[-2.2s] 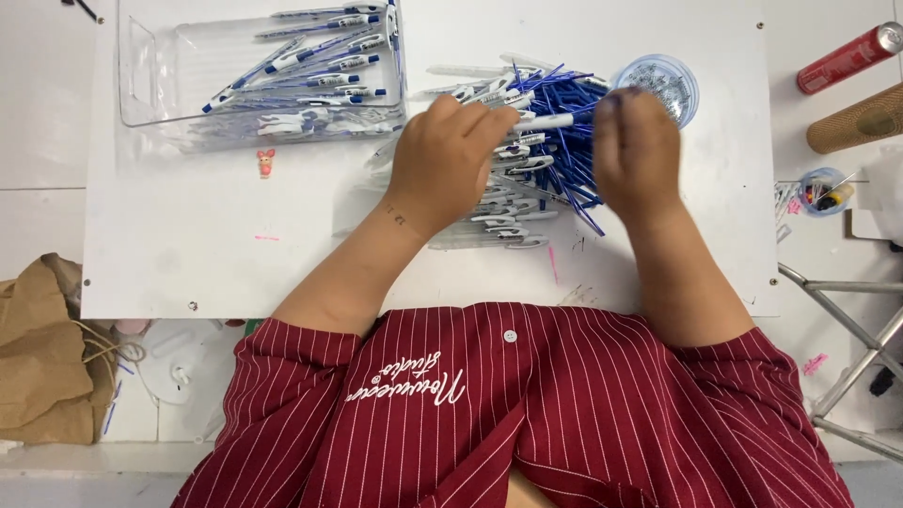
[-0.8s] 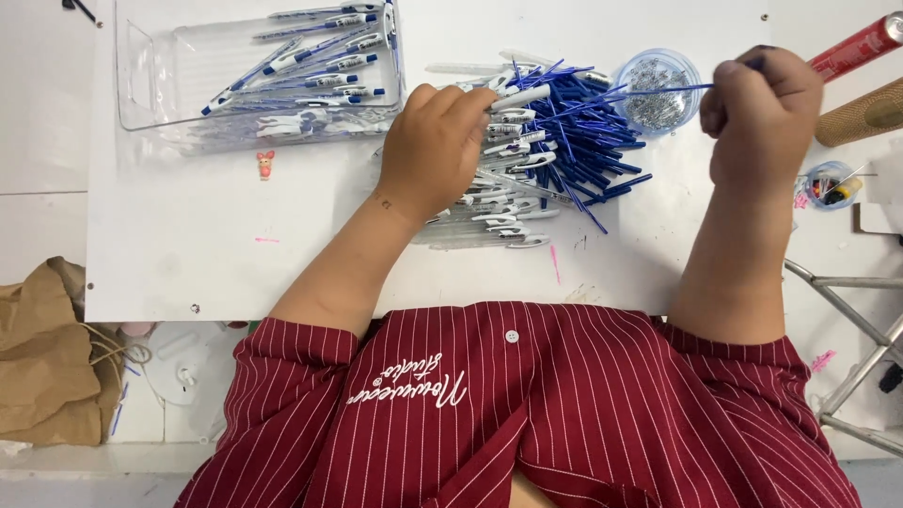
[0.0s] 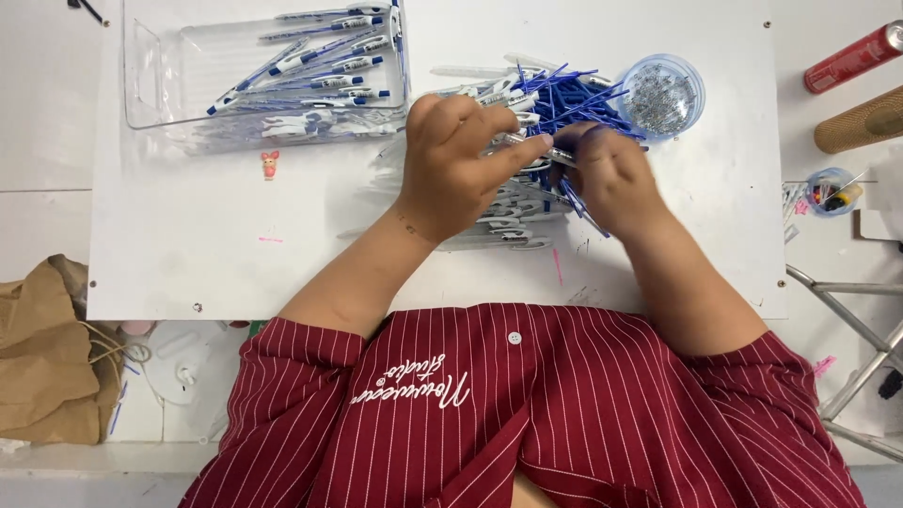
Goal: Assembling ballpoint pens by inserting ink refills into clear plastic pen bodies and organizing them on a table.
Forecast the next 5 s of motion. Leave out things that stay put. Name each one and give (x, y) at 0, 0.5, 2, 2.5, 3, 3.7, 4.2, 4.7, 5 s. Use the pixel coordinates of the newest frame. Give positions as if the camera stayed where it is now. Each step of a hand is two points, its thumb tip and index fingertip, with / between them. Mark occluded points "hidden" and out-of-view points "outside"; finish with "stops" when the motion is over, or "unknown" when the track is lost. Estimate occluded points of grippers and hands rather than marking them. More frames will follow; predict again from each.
clear pen barrel with white clip: hidden hidden hidden (416, 13) (507, 103) (520, 111) (441, 53) (428, 53) (435, 59)
left hand: (516, 130)/(548, 140) (532, 149)/(541, 155) (261, 79)/(281, 74) outside (468, 105)/(475, 93) (480, 105)/(494, 97) (381, 42)/(395, 45) (362, 41)/(376, 43) (374, 47)/(387, 50)
right hand: (598, 125)/(551, 145) (564, 137)/(540, 167) (683, 53)/(690, 84) (628, 85)/(624, 81) (598, 116)/(590, 108) (617, 117)/(604, 122) (689, 79)/(674, 84) (628, 121)/(621, 120) (604, 133)/(614, 102)

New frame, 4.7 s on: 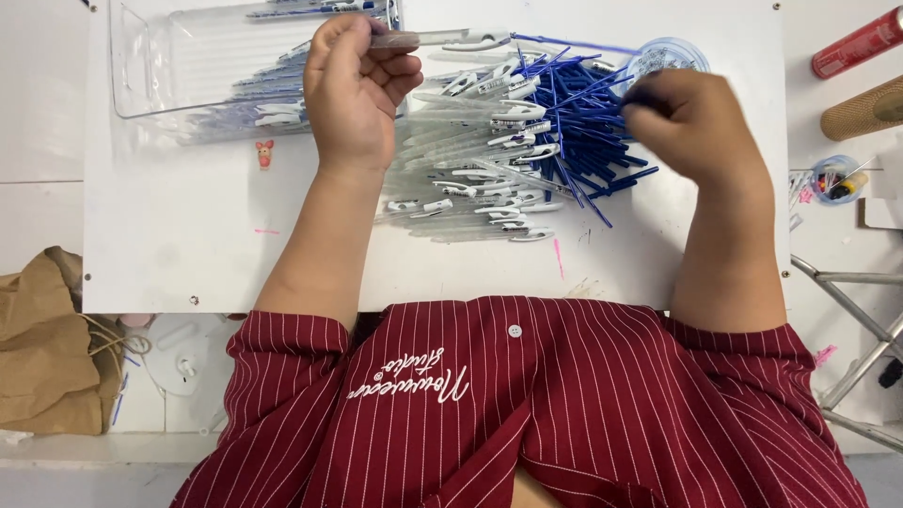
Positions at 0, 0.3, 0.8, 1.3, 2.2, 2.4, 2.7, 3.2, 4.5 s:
clear pen barrel with white clip: (429, 40) (436, 46) (452, 51) (457, 56) (477, 129) (477, 133) hidden hidden hidden
blue ink refill: (576, 44) (576, 44) (626, 80) hidden hidden hidden hidden hidden hidden
left hand: (360, 27)/(375, 29) (373, 34)/(386, 36) (394, 37)/(405, 40) (402, 42)/(413, 46) (450, 131)/(448, 124) (436, 138)/(413, 147) (330, 26)/(323, 39) (274, 44)/(299, 31) (520, 141)/(521, 133)
right hand: (636, 110)/(628, 110) (611, 123)/(622, 91) (650, 91)/(642, 84) (612, 104)/(615, 79) (689, 52)/(687, 56) (669, 75)/(675, 67) (668, 77)/(675, 60) (662, 70)/(667, 59) (599, 113)/(598, 137)

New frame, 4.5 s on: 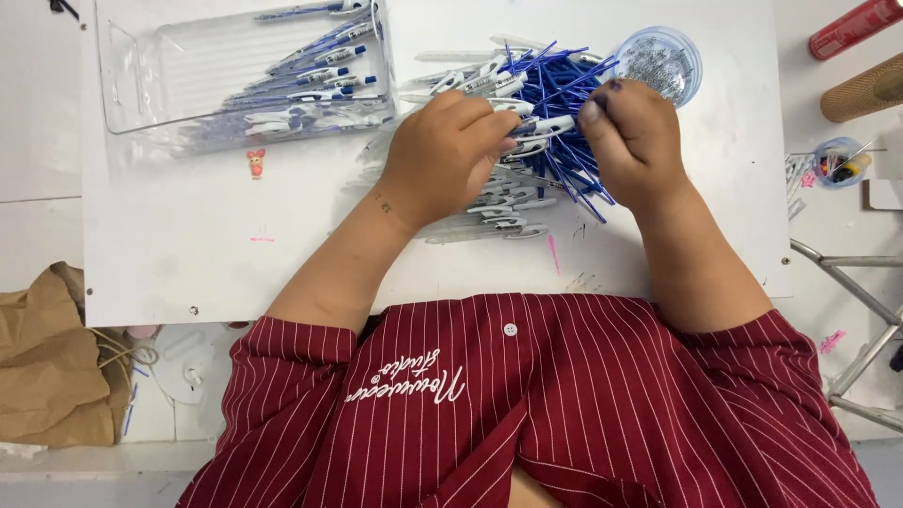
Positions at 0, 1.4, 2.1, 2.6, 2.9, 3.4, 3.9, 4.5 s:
clear pen barrel with white clip: (514, 131) (480, 89) (496, 113) (494, 121) (491, 119) hidden hidden hidden
left hand: (510, 137)/(511, 128) (477, 101)/(481, 93) (494, 110)/(517, 103) (513, 108)/(530, 115) (493, 93)/(519, 100) (472, 142)/(486, 112) (317, 15)/(315, 3) (350, 15)/(348, 1)
right hand: (589, 105)/(589, 129) (728, 40)/(734, 56) (642, 52)/(590, 83) (552, 109)/(554, 154) (558, 111)/(562, 141) (647, 49)/(652, 70) (653, 44)/(656, 43) (656, 43)/(656, 43)

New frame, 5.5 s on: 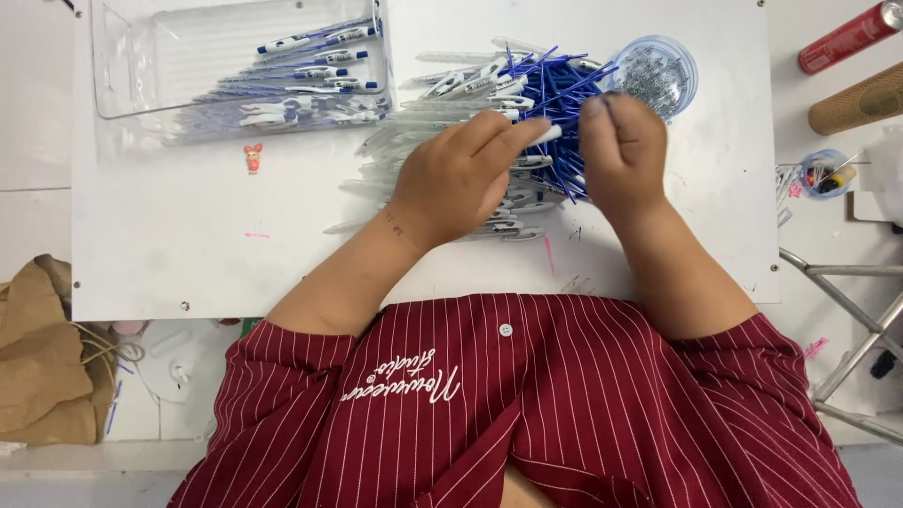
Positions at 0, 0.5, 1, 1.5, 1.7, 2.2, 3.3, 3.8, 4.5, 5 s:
clear pen barrel with white clip: (508, 144) (475, 101) (491, 140) (474, 108) (476, 118) (503, 138) hidden hidden hidden hidden
blue ink refill: hidden (595, 74) (608, 80) (622, 86) (569, 89) hidden hidden hidden hidden hidden
clear pen barrel with white clip: hidden hidden hidden hidden hidden hidden hidden hidden (448, 51) (460, 107)
left hand: (494, 159)/(541, 123) (453, 127)/(501, 91) (488, 153)/(532, 129) (486, 123)/(497, 87) (490, 124)/(491, 109) (526, 134)/(530, 145) (479, 139)/(489, 125) (317, 37)/(311, 27) (467, 77)/(469, 55) (494, 99)/(480, 108)
right hand: (595, 103)/(597, 148) (677, 43)/(673, 94) (586, 111)/(574, 107) (644, 72)/(637, 62) (586, 98)/(596, 79) (563, 120)/(529, 126) (662, 40)/(667, 67) (671, 50)/(675, 56) (570, 113)/(572, 96) (554, 128)/(561, 115)

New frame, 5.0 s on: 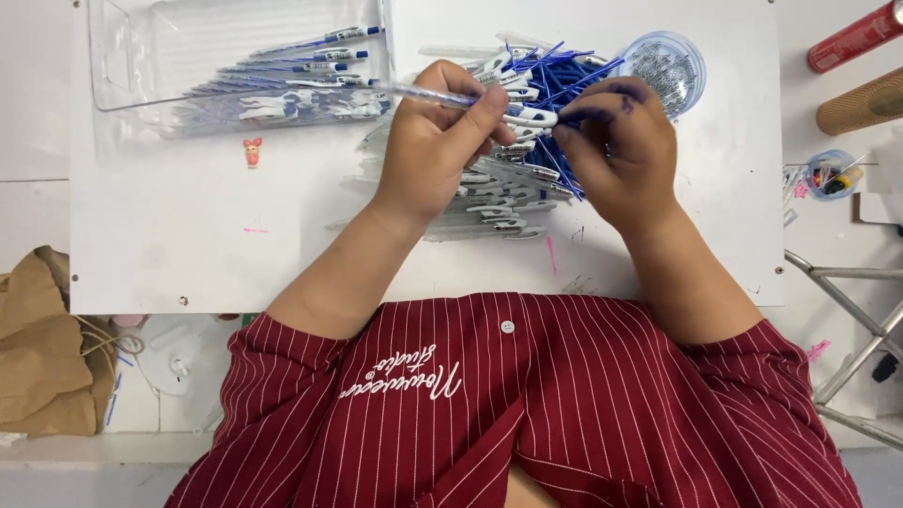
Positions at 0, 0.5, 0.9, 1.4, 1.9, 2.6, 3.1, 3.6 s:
clear pen barrel with white clip: (466, 103) (495, 124) (429, 76) (424, 72) (459, 95) (482, 116) (447, 87) (515, 160)
blue ink refill: hidden hidden (605, 60) (599, 60) (579, 80) hidden hidden hidden
left hand: (500, 95)/(486, 105) (516, 117)/(506, 126) (443, 64)/(434, 80) (417, 59)/(419, 64) (480, 80)/(481, 93) (508, 102)/(504, 121) (468, 67)/(464, 92) (550, 165)/(558, 154)
right hand: (560, 125)/(568, 113) (597, 108)/(590, 121) (707, 44)/(694, 63) (697, 39)/(697, 59) (669, 51)/(663, 72) (570, 129)/(574, 118) (623, 100)/(626, 114) (603, 99)/(559, 128)

